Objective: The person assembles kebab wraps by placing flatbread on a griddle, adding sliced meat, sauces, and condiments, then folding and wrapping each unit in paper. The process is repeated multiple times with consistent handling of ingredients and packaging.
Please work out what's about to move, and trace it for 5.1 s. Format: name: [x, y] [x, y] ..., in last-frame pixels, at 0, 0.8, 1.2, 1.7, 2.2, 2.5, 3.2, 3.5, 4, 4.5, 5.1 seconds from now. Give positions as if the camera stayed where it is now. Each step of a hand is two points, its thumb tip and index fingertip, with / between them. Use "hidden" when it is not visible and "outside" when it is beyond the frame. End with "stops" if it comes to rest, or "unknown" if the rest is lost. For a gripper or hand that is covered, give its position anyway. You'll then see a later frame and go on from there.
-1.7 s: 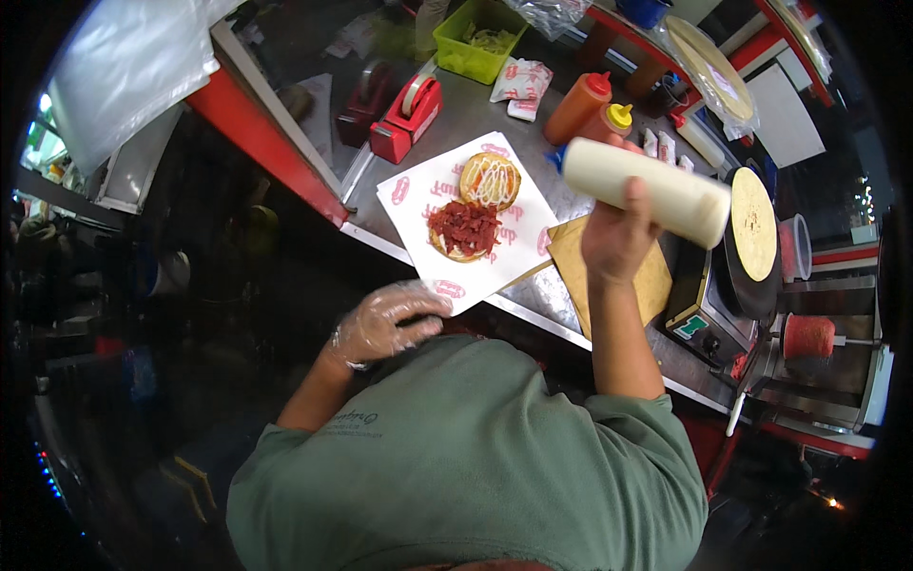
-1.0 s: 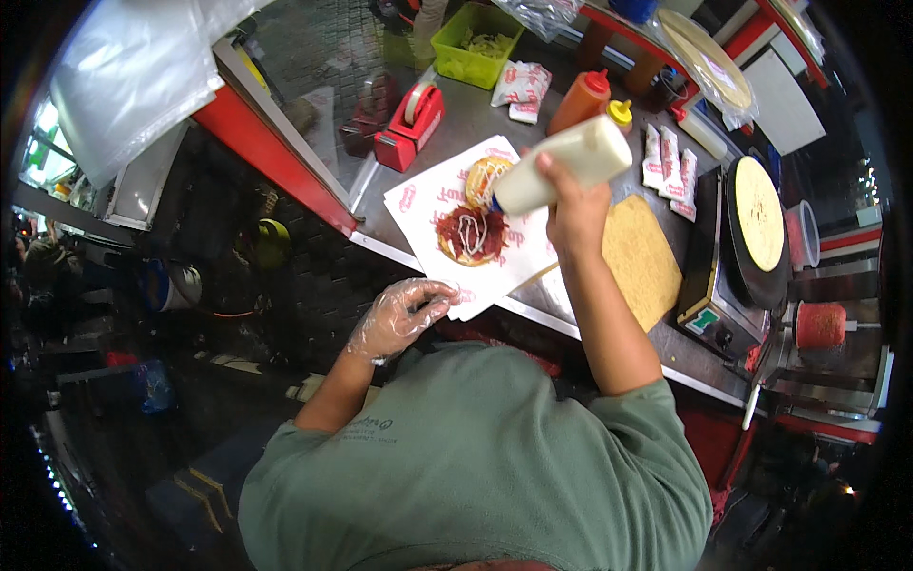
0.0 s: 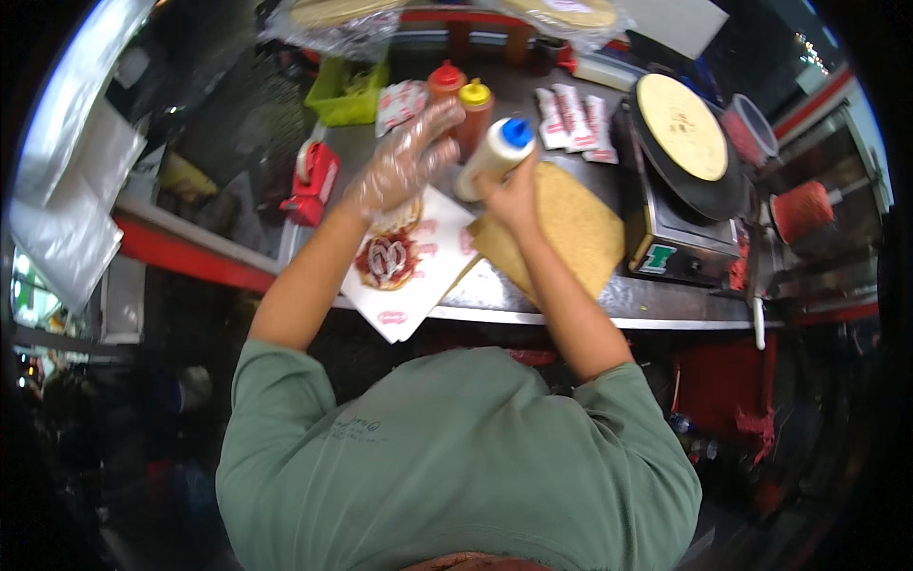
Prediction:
mayonnaise squeeze bottle with blue cap: [494, 158] [522, 119] [511, 116] stops
top burger bun: [398, 216] [395, 255] [398, 254] [402, 204] hidden hidden hidden hidden hidden hidden hidden
bottom burger bun with sliced meat: [387, 261] [399, 280] [404, 274] [411, 216] hidden hidden hidden hidden hidden hidden hidden
printed paper burger wrapper: [404, 261] [404, 261] [397, 246] [398, 244] [405, 211] [406, 209] [400, 236] [397, 242] [381, 244] [373, 250] [393, 237]
left hand: [458, 160]/[452, 114] [392, 285]/[397, 260] [401, 290]/[413, 252] [415, 232]/[417, 195] [393, 194]/[393, 178] [419, 199]/[409, 178] [429, 240]/[403, 210] [419, 248]/[401, 216] [404, 238]/[388, 203] [355, 252]/[309, 251] [388, 253]/[391, 226]
right hand: [477, 176]/[514, 135] [514, 138]/[545, 120] [403, 344]/[390, 326] [407, 298]/[414, 294] [405, 169]/[411, 165] [398, 172]/[409, 163] [423, 171]/[431, 161] [455, 253]/[473, 257] [386, 247]/[390, 236] [387, 257]/[372, 240] [408, 251]/[405, 243]

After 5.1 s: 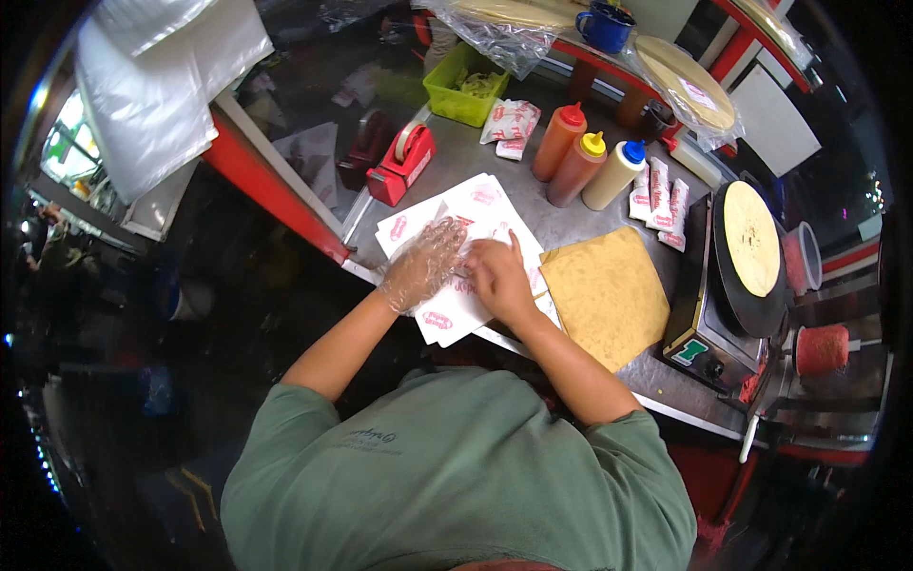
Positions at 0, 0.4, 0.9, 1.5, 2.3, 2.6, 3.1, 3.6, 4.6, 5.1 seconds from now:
printed paper burger wrapper: [459, 243] [464, 234] [448, 243] [439, 242] [459, 233] [463, 237] [471, 244] [473, 251] [473, 240] [510, 124]
left hand: [451, 256]/[463, 232] [470, 249]/[465, 216] [457, 253]/[440, 219] [469, 243]/[450, 227] [463, 242]/[448, 220] [479, 252]/[457, 215] [478, 235]/[455, 217] [472, 233]/[459, 222] [451, 231]/[450, 224] [430, 260]/[425, 229]
right hand: [474, 263]/[473, 255] [503, 204]/[512, 206] [464, 264]/[458, 242] [422, 174]/[424, 171] [368, 222]/[368, 229] [476, 233]/[488, 253] [490, 251]/[503, 269] [526, 266]/[520, 261] [460, 272]/[475, 222] [513, 151]/[502, 84]

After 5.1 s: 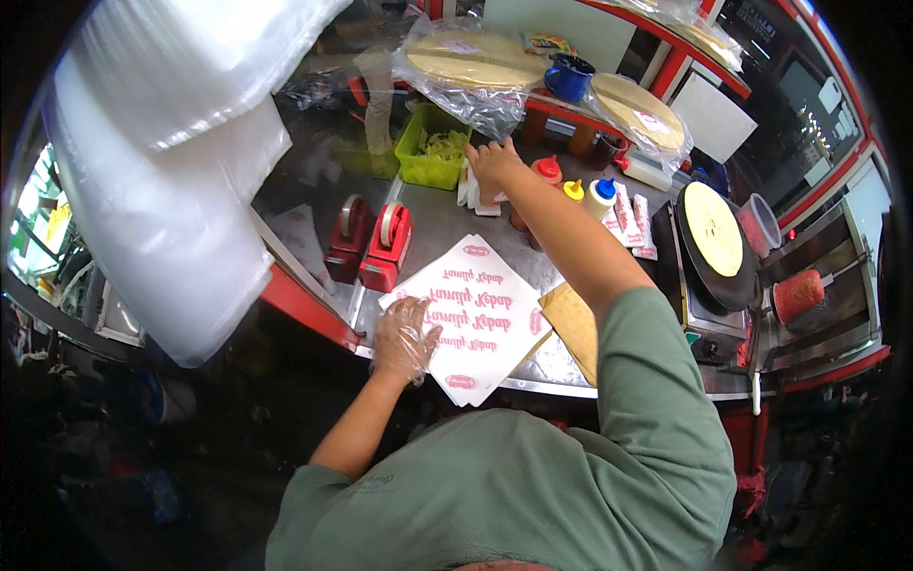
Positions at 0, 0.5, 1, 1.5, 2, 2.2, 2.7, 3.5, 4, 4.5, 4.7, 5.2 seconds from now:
stack of printed wrapping papers: [466, 318] [464, 318] [509, 313] [570, 329] [536, 315] [533, 320] stops
single printed wrapping sheet: hidden hidden hidden hidden [555, 322] [590, 328] [599, 322] [595, 336] stops
toasted round flatbread: [712, 228] [712, 228] [712, 228] [712, 228] [712, 228] [712, 228] [712, 228] [712, 228] [712, 228] [730, 194] [714, 219] [714, 219]
metal tongs: hidden hidden hidden hidden hidden hidden hidden [732, 306] [764, 267] [761, 215] [764, 220] [759, 268]
clear plastic bag of flatbreads: [468, 69] [468, 69] [468, 69] [468, 69] [468, 69] [468, 69] [468, 69] [435, 64] [424, 65] [444, 61] [446, 55] [454, 69]
left hand: [436, 329]/[424, 301] [431, 365]/[395, 330] [438, 329]/[404, 300] [520, 351]/[486, 325] [487, 351]/[474, 315] [498, 359]/[479, 323] [502, 342]/[487, 304] [434, 54]/[420, 51] [448, 71]/[440, 64] [467, 73]/[459, 73] [461, 72]/[454, 64] [444, 61]/[459, 50]
right hand: [488, 207]/[466, 144] [483, 279]/[505, 260] [527, 268]/[536, 257] [590, 298]/[604, 284] [598, 286]/[600, 249] [602, 302]/[608, 266] [546, 332]/[578, 302] [734, 315]/[743, 306] [766, 293]/[770, 284] [769, 239]/[771, 226] [769, 242]/[769, 242] [762, 271]/[767, 262]

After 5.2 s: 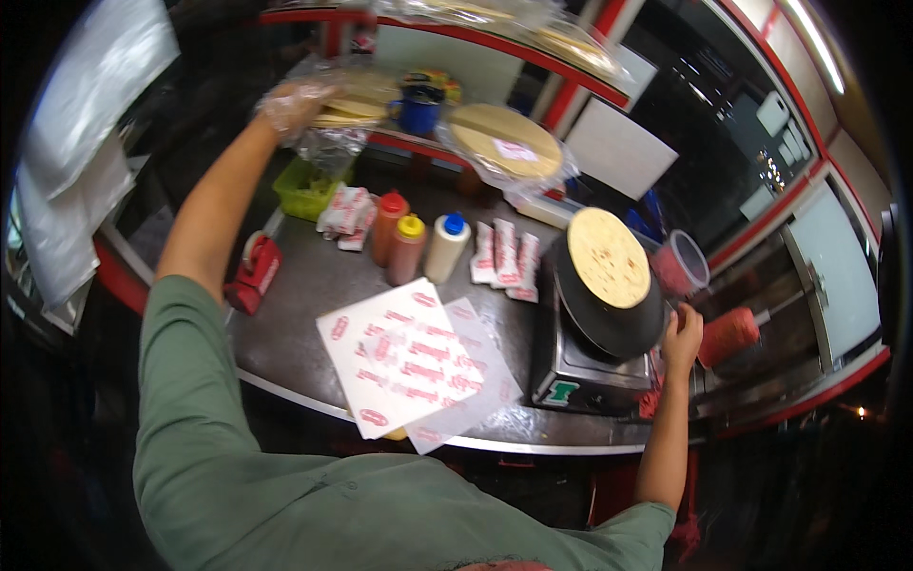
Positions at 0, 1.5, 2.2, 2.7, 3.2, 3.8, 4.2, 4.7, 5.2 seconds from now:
metal tongs: [671, 310] hidden hidden hidden hidden hidden [660, 365] [660, 365] [643, 336]
plain round flatbread: hidden [393, 90] [386, 95] [344, 116] [367, 250] [529, 149] [539, 156] stops
clear plastic bag of flatbreads: [340, 106] [345, 103] [337, 95] [337, 83] [345, 111] stops
left hand: [321, 99]/[339, 87] [340, 76]/[347, 75] [356, 86]/[366, 81] [292, 100]/[307, 83] [344, 325]/[365, 321] [465, 153]/[488, 152] [496, 466]/[511, 455] [456, 396]/[453, 392] [410, 360]/[389, 326]
right hand: [674, 313]/[681, 303] [321, 83]/[345, 67] [336, 121]/[355, 103] [342, 112]/[330, 98] [374, 253]/[352, 230] [434, 396]/[404, 393] [604, 405]/[614, 402] [588, 412]/[584, 401] [641, 354]/[645, 350]

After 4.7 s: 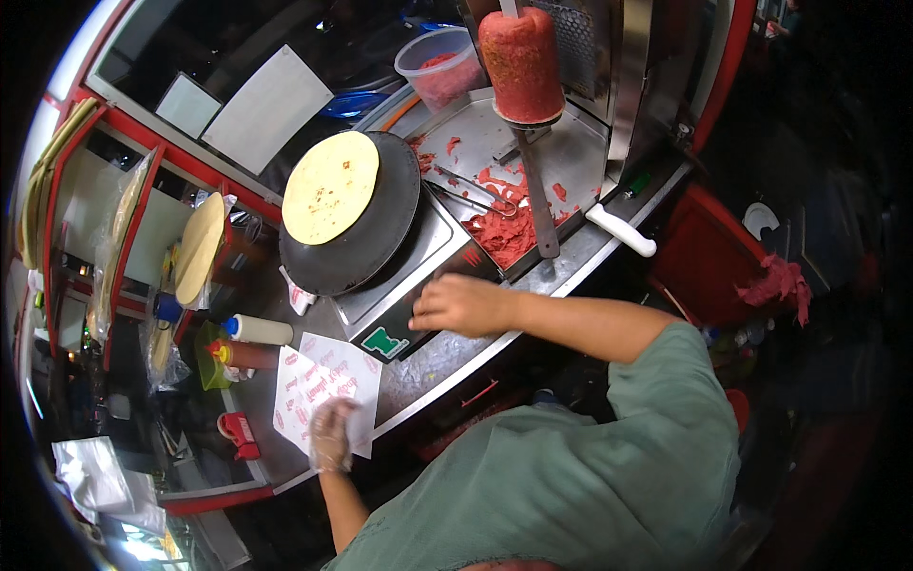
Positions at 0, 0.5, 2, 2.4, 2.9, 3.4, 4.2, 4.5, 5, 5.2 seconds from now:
metal tongs: [472, 193] [460, 171] [446, 150] [433, 143] [430, 165] [431, 145] [424, 147] [424, 153] stops
left hand: [344, 407]/[347, 403] [343, 391]/[314, 385] [328, 409]/[311, 402] [327, 397]/[311, 392] [324, 402]/[308, 396] [322, 400]/[308, 396] [322, 406]/[308, 400] [321, 403]/[308, 398] stops
right hand: [439, 325]/[418, 323] [482, 185]/[489, 173] [460, 175]/[465, 162] [449, 164]/[457, 153] [451, 180]/[454, 163] [452, 166]/[451, 153] [444, 166]/[445, 157] [449, 166]/[448, 159] [451, 176]/[449, 165] [447, 176]/[447, 169]

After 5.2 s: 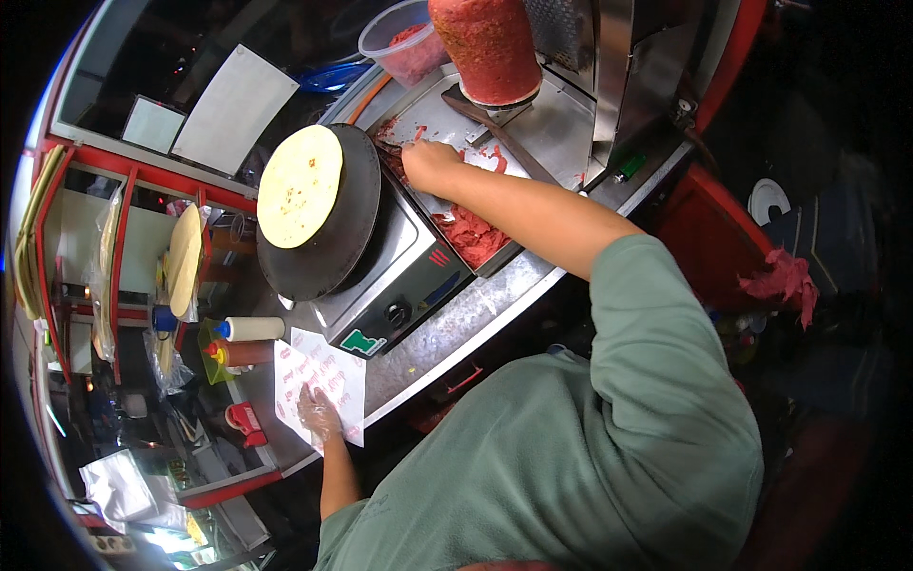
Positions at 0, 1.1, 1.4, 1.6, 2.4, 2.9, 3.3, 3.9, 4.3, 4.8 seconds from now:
metal tongs: [391, 148] [424, 156] [429, 180] [415, 175] [433, 160] [424, 153] [405, 151] [403, 147] [417, 143] [398, 163]
small bunch of red meat shavings: [395, 157] [410, 150] [407, 151] [410, 148] [412, 143] [418, 136] [420, 135] [422, 132] [426, 129] [428, 128]
right hand: [418, 165]/[419, 156] [437, 179]/[448, 167] [455, 199]/[459, 185] [439, 194]/[447, 180] [458, 187]/[464, 173] [440, 172]/[448, 163] [425, 186]/[429, 177] [429, 166]/[431, 155] [431, 168]/[438, 156] [413, 170]/[428, 183]

